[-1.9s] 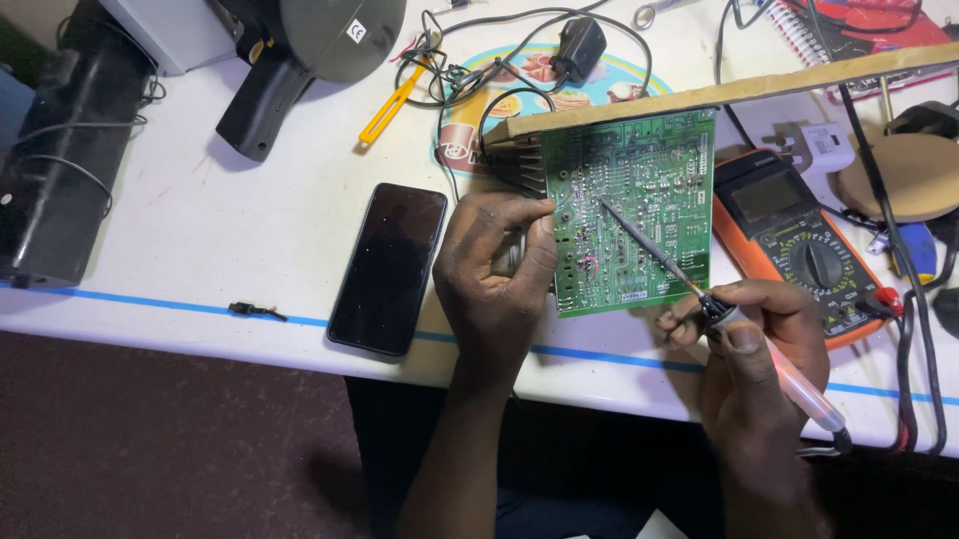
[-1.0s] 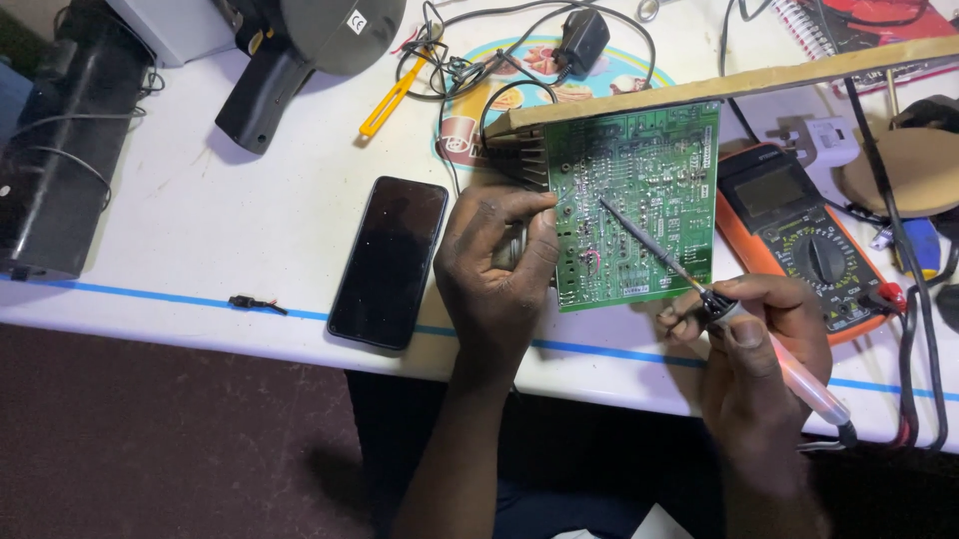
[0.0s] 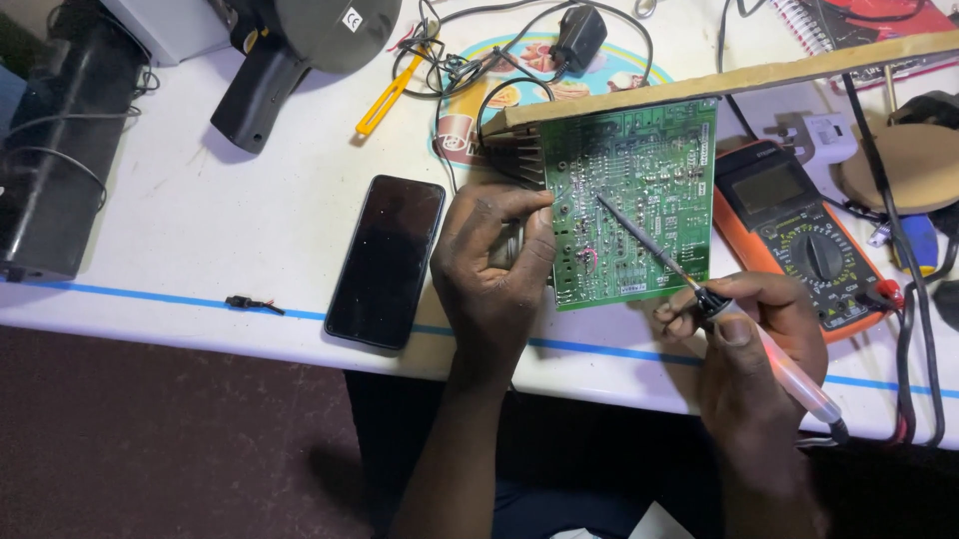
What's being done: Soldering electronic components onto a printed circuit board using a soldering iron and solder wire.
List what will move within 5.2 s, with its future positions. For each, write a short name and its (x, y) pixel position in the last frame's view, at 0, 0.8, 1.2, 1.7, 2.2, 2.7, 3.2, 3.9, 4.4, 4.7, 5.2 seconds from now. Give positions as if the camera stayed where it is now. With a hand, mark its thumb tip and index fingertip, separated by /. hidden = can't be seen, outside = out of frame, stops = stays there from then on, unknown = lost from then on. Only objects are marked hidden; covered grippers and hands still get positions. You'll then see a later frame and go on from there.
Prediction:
soldering iron with translucent handle: (713, 305) (709, 310) (711, 312) (712, 308) (685, 326) (713, 305) (716, 300) (743, 313) (737, 313) (738, 308) (723, 314)
white spool of solder wire: (506, 243) (508, 245) (508, 245) (508, 244) (522, 253) (546, 261) (548, 256) (507, 245) stops
left hand: (540, 211)/(549, 201) (538, 215)/(551, 202) (539, 215)/(551, 201) (538, 213)/(551, 202) (546, 213)/(555, 201) (562, 220)/(573, 206) (566, 215)/(576, 201) (539, 215)/(553, 206) stops
right hand: (725, 317)/(719, 290) (710, 326)/(722, 295) (715, 326)/(722, 295) (722, 326)/(725, 293) (685, 344)/(700, 322) (724, 317)/(718, 290) (728, 313)/(722, 287) (759, 326)/(751, 300) (759, 323)/(744, 298) (760, 322)/(744, 294) (746, 326)/(733, 299)

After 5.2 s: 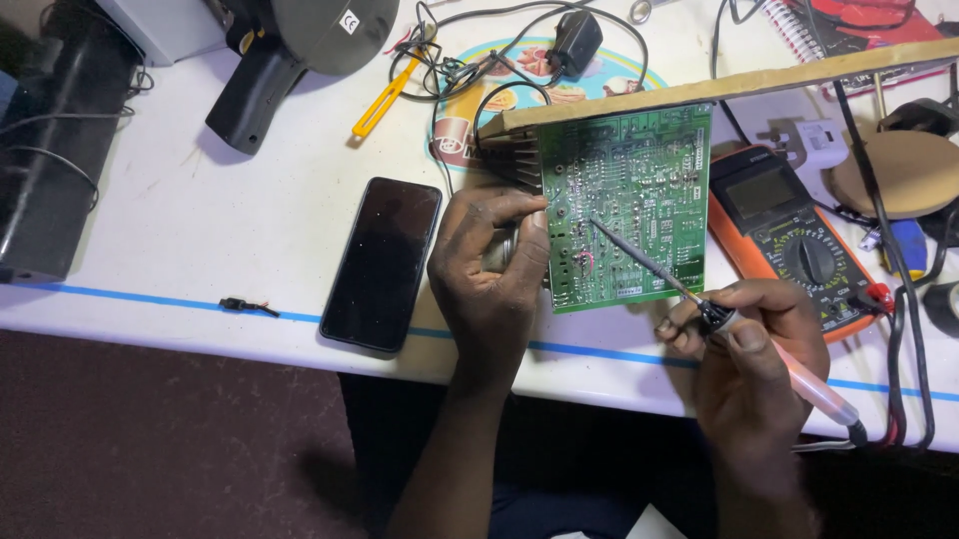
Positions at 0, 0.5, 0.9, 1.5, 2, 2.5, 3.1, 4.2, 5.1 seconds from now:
soldering iron with translucent handle: (716, 316) (724, 314) (729, 311) (704, 323) (669, 346) (684, 340) (672, 344) (729, 303) (727, 318)
right hand: (739, 328)/(726, 301) (743, 323)/(733, 300) (750, 323)/(736, 296) (718, 339)/(719, 309) (663, 369)/(673, 340) (688, 351)/(702, 329) (668, 366)/(685, 339) (752, 308)/(733, 289) (752, 328)/(733, 302)

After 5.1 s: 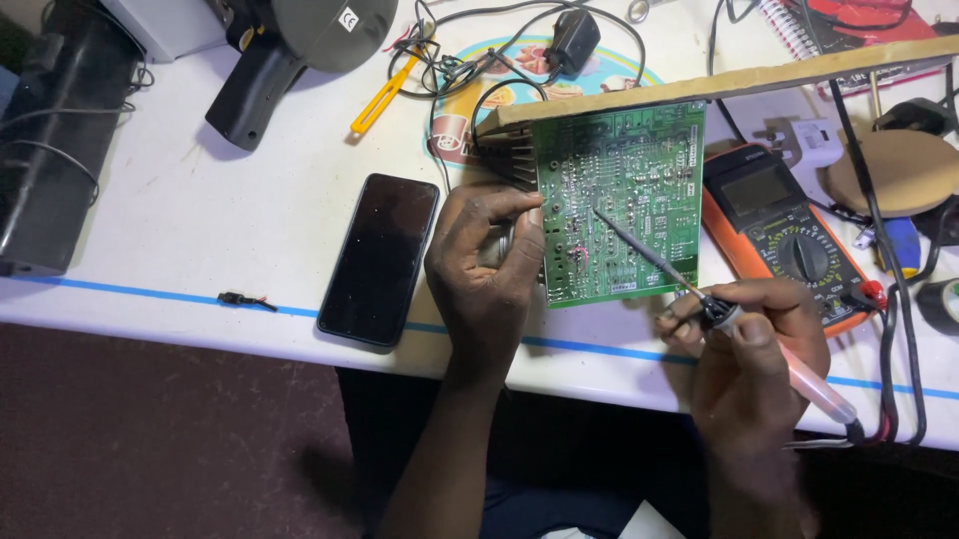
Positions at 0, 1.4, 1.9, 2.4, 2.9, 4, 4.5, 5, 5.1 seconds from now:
soldering iron with translucent handle: (719, 311) (714, 321) (708, 315) (726, 304) (786, 311) (725, 201) (713, 219) (703, 226) (701, 226)
white spool of solder wire: (496, 244) (497, 244) (497, 244) (496, 250) (492, 262) (486, 187) (489, 194) stops
left hand: (530, 213)/(538, 202) (528, 212)/(540, 203) (527, 214)/(539, 205) (530, 217)/(537, 212) (522, 231)/(536, 225) (507, 161)/(516, 156) (508, 169)/(520, 162) stops
right hand: (743, 320)/(726, 295) (737, 331)/(726, 307) (734, 326)/(721, 299) (758, 321)/(740, 288) (826, 304)/(787, 298) (770, 171)/(736, 186) (758, 191)/(722, 212) (741, 201)/(716, 216) (740, 201)/(715, 216)

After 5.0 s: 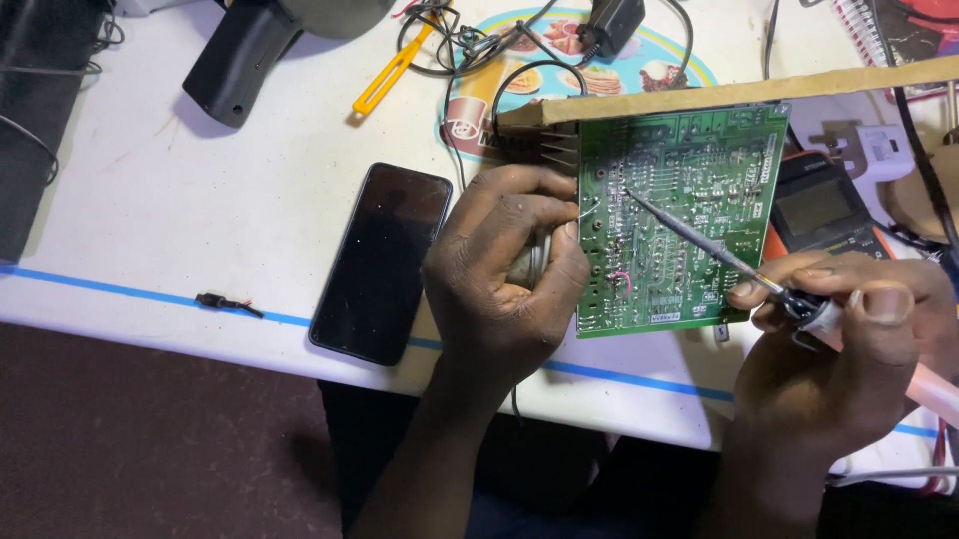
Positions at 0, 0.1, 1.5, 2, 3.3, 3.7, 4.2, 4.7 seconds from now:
soldering iron with translucent handle: (802, 307) (798, 306) (794, 302) (791, 303) (799, 302) (790, 315) (781, 323) (844, 289)
white spool of solder wire: (529, 260) (530, 261) (530, 263) (529, 262) (489, 249) (497, 256) (529, 261) (493, 252)
left hand: (560, 230)/(578, 225) (562, 230)/(580, 225) (557, 227)/(575, 221) (559, 228)/(577, 222) (486, 203)/(493, 189) (518, 217)/(526, 205) (572, 222)/(584, 217) (513, 207)/(520, 197)
right hand: (867, 288)/(817, 294) (865, 288)/(816, 294) (845, 288)/(808, 297) (842, 288)/(804, 292) (851, 290)/(811, 289) (847, 296)/(809, 299) (827, 307)/(799, 303) (894, 275)/(853, 283)

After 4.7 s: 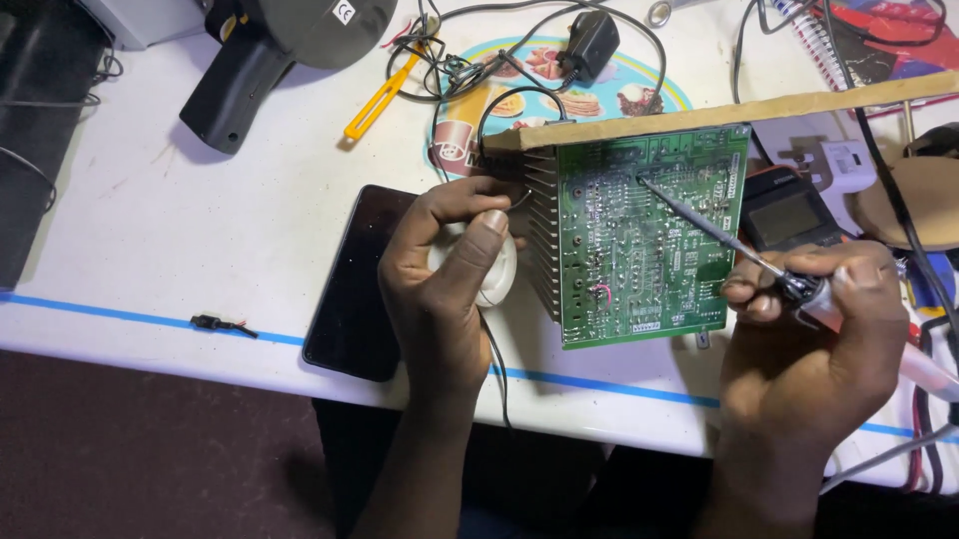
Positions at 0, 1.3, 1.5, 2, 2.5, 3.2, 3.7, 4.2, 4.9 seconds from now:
soldering iron with translucent handle: (802, 289) (832, 281) (795, 304) (823, 268) (815, 277) (729, 308) (723, 310) (723, 311) (711, 323)
left hand: (494, 221)/(500, 212) (463, 216)/(464, 199) (508, 224)/(501, 215) (464, 210)/(465, 198) (479, 216)/(481, 206) (512, 230)/(516, 224) (512, 229)/(515, 225) (511, 227)/(516, 225) (518, 235)/(523, 227)
right hand: (843, 274)/(809, 283) (861, 266)/(840, 241) (834, 287)/(810, 279) (848, 248)/(824, 235) (853, 261)/(821, 253) (760, 295)/(742, 290) (755, 300)/(743, 293) (751, 305)/(742, 293) (731, 328)/(733, 311)

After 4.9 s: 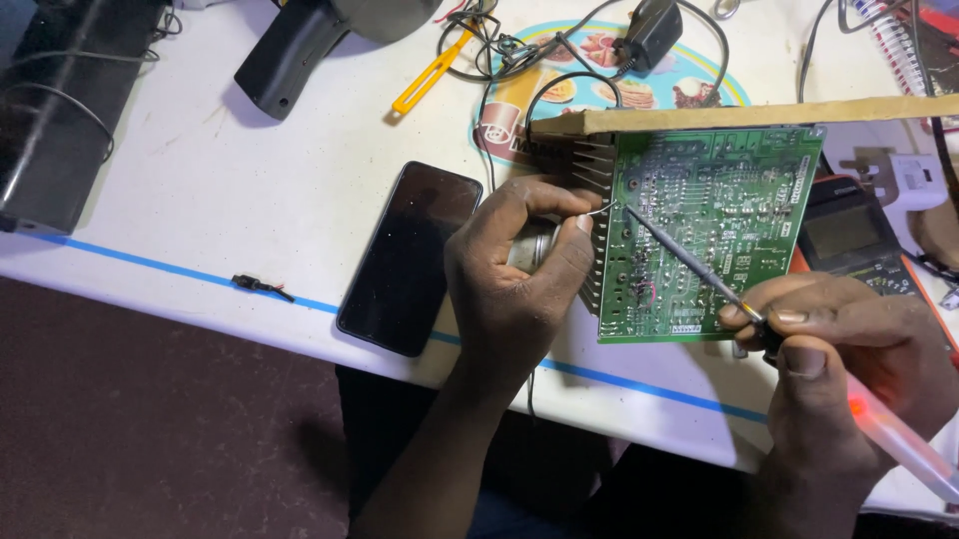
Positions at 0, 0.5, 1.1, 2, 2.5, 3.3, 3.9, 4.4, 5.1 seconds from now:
right hand: (798, 343)/(799, 325) (777, 348)/(792, 333) (781, 345)/(795, 326) (757, 352)/(781, 336) (779, 340)/(789, 317) (814, 340)/(811, 314) (788, 344)/(800, 316) (768, 348)/(786, 333) (794, 331)/(792, 320)

